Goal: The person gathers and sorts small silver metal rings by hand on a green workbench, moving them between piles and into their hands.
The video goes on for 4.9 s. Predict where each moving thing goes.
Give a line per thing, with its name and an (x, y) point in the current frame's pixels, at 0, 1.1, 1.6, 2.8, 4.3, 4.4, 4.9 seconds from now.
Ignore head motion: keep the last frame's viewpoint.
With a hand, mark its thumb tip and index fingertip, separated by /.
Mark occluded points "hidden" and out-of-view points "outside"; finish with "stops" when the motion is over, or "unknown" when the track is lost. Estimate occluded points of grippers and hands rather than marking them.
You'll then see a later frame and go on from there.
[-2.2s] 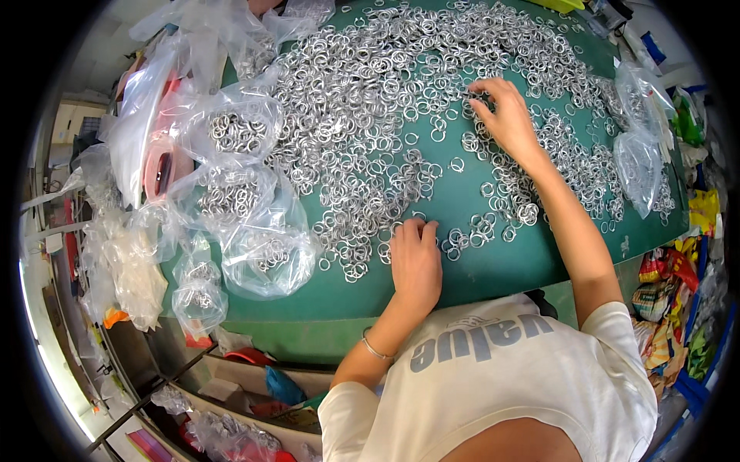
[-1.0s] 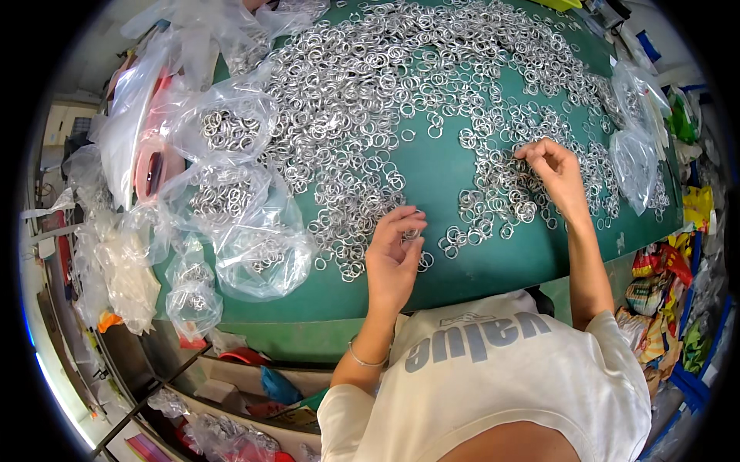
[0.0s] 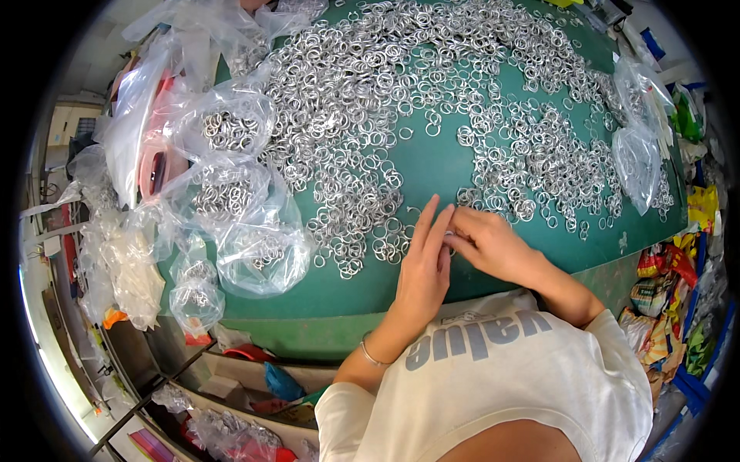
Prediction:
bunch of silver metal rings: hidden (467, 170) (417, 138) (463, 160) (438, 199) (440, 199) (449, 206)
left hand: (441, 245)/(450, 207) (411, 224)/(398, 204) (435, 241)/(455, 223) (337, 217)/(350, 221) (413, 206)/(409, 199) (409, 205)/(414, 207) (365, 228)/(355, 221)
right hand: (447, 233)/(455, 226) (469, 143)/(469, 159) (414, 133)/(419, 146) (467, 130)/(447, 135) (421, 195)/(418, 202) (423, 196)/(422, 203) (421, 183)/(416, 192)

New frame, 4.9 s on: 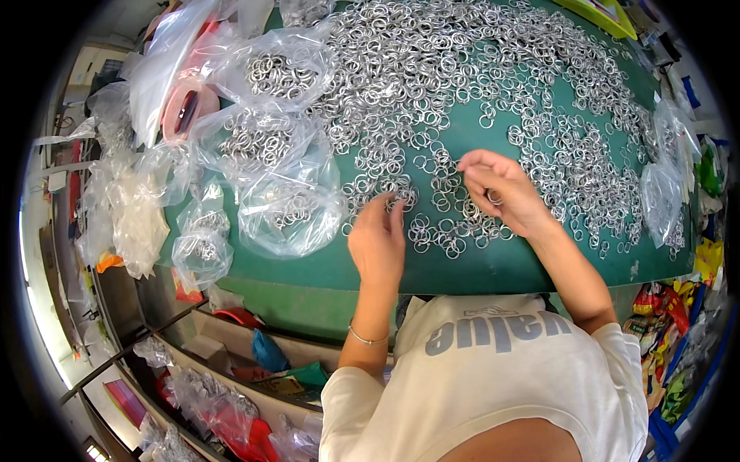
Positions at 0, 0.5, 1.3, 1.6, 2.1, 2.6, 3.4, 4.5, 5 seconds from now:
bunch of silver metal rings: (494, 196) (461, 166) (449, 163) (449, 204) (459, 204) (469, 204) (480, 196) (449, 189) hidden
small cluster of silver rings: hidden (392, 204) (396, 205) (402, 203) (418, 216) (410, 221) (400, 237) (380, 218) (355, 239)
left hand: (399, 205)/(390, 196) (397, 204)/(389, 195) (388, 206)/(397, 197) (392, 204)/(401, 195) (405, 216)/(420, 213) (406, 218)/(413, 208) (423, 227)/(425, 218) (388, 217)/(381, 210) (342, 233)/(352, 240)
right hand: (471, 169)/(464, 177) (446, 139)/(445, 157) (447, 142)/(433, 150) (423, 214)/(422, 203) (442, 227)/(430, 222) (437, 206)/(432, 195) (456, 190)/(455, 185) (421, 171)/(411, 173) (449, 186)/(454, 182)

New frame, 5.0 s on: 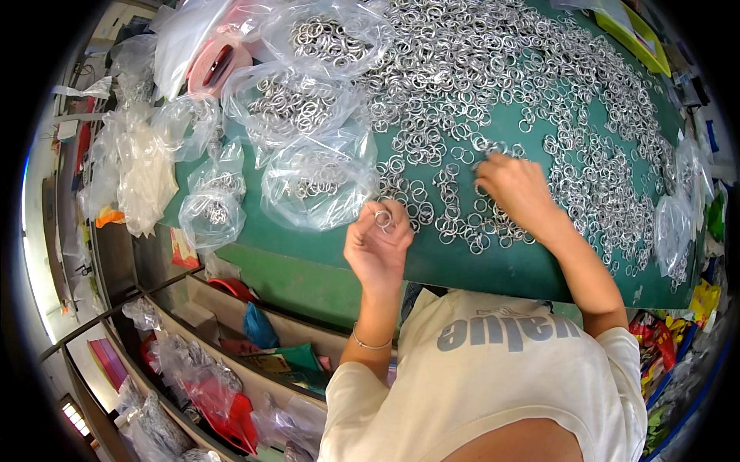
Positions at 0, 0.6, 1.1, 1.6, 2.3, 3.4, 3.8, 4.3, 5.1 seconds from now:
bunch of silver metal rings: hidden hidden (464, 188) (432, 181) (438, 163) (493, 188) (484, 205) (490, 201) (500, 193)
small cluster of silver rings: (384, 219) hidden hidden hidden (389, 250) (397, 208) (400, 192) (444, 235) (399, 223)
left hand: (371, 211)/(381, 219) (391, 220)/(396, 215) (396, 221)/(387, 208) (391, 226)/(384, 223) (381, 224)/(385, 242) (376, 179)/(376, 172) (389, 189)/(402, 195) (438, 219)/(449, 231) (441, 210)/(439, 189)
right hand: (481, 182)/(487, 179) (450, 204)/(455, 199) (452, 168)/(462, 180) (412, 191)/(410, 178) (418, 165)/(412, 160) (479, 152)/(473, 176) (461, 171)/(455, 190) (450, 209)/(447, 192) (495, 152)/(490, 175)

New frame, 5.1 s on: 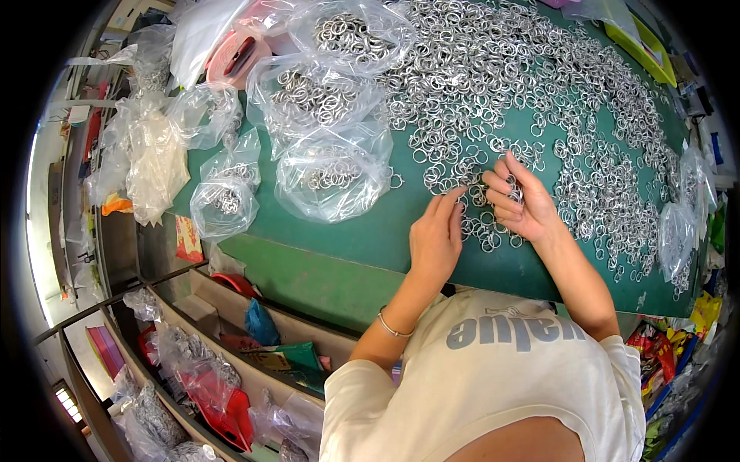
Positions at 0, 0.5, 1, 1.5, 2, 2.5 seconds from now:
bunch of silver metal rings: (513, 192) (513, 206) (511, 201) (483, 228) (501, 221) (532, 222)
small cluster of silver rings: (414, 218) (390, 212) (422, 210) hidden hidden hidden
left hand: (455, 208)/(454, 187) (400, 191)/(396, 181) (413, 195)/(424, 206) (465, 200)/(484, 201) (499, 187)/(514, 197) (525, 186)/(530, 192)
right hand: (510, 153)/(505, 174) (501, 174)/(507, 200) (507, 166)/(498, 189) (482, 208)/(479, 207) (545, 186)/(536, 172) (558, 195)/(536, 186)

